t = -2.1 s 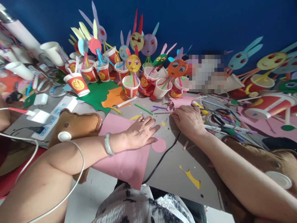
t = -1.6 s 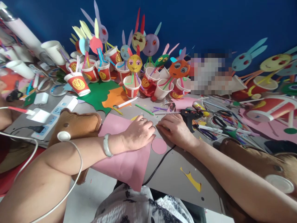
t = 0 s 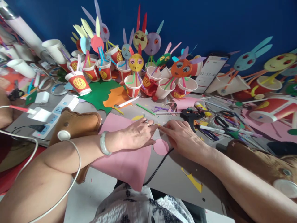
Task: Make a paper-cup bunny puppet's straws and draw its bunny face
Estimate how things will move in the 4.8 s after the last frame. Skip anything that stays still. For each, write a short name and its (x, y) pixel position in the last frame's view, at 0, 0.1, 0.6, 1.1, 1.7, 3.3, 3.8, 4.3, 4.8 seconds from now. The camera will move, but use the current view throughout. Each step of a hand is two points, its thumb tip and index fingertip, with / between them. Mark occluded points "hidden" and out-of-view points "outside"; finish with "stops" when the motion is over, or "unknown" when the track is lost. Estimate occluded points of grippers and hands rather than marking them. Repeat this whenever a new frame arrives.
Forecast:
yellow glue stick: (200, 107) (200, 107) (200, 107) (200, 107) (200, 107) hidden (189, 128) (172, 142) (167, 145)
left hand: (157, 140)/(155, 134) (156, 139)/(154, 134) (157, 137)/(150, 135) (158, 133)/(152, 133) (157, 145)/(153, 137) (156, 143)/(155, 136) (156, 142)/(155, 134) (160, 145)/(156, 135) (160, 147)/(157, 137)
right hand: (170, 134)/(158, 128) (170, 134)/(158, 128) (182, 126)/(178, 125) (180, 119)/(189, 114) (207, 106)/(208, 109) unknown

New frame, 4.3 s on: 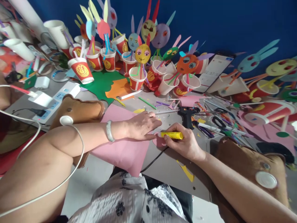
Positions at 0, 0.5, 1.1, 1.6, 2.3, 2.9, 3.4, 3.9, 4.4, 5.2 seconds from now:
yellow glue stick: (171, 135) (166, 138) (171, 131) (175, 123) (170, 121) (162, 126) (160, 125) stops
left hand: (159, 138)/(156, 128) (159, 140)/(157, 130) (156, 136)/(157, 129) (155, 136)/(158, 130) (155, 136)/(166, 124) (159, 135)/(167, 123) (158, 135)/(163, 126) (156, 135)/(160, 128) stops
right hand: (164, 134)/(167, 134) (159, 138)/(161, 136) (164, 131)/(167, 131) (178, 121)/(175, 121) (174, 119)/(171, 125) (166, 129)/(159, 128) (160, 134)/(165, 125) (160, 133)/(161, 126) (158, 135)/(162, 127) (158, 135)/(157, 122)

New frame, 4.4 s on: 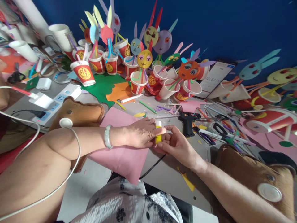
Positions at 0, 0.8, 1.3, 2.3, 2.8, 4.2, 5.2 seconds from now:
right hand: (158, 141)/(162, 133) (158, 141)/(158, 127) (158, 140)/(157, 126) (164, 134)/(160, 127) (156, 122)/(159, 125) (156, 141)/(166, 132) (159, 127)/(159, 128)

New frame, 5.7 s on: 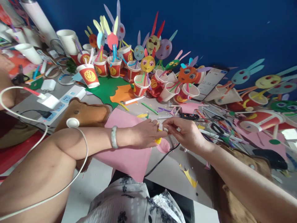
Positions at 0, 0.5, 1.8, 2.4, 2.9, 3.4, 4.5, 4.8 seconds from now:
right hand: (166, 125)/(164, 127) (166, 125)/(164, 127) (166, 112)/(162, 115) (180, 124)/(176, 133) (231, 180)/(232, 190) (197, 183)/(174, 168) unknown

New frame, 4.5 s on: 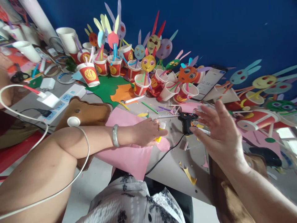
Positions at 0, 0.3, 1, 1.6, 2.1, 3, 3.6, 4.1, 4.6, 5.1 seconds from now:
yellow glue stick: (160, 133) (160, 133) (159, 135) (187, 139) (175, 143) (173, 139) (171, 142) (173, 142) (189, 133) (177, 144)
left hand: (157, 139)/(161, 134) (158, 139)/(162, 134) (158, 140)/(164, 135) (158, 140)/(160, 133) (160, 141)/(156, 133) (159, 142)/(156, 133) stops

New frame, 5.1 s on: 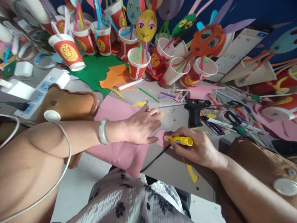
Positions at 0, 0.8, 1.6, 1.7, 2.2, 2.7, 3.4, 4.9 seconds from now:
yellow glue stick: (179, 140) (180, 140) (181, 137) (180, 137) (179, 139) (178, 135) (185, 121) (177, 105)
right hand: (172, 141)/(173, 139) (173, 141)/(175, 138) (173, 139)/(175, 137) (171, 139)/(172, 137) (171, 140)/(173, 137) (170, 135)/(173, 133) (181, 123)/(185, 114) (168, 117)/(165, 115)

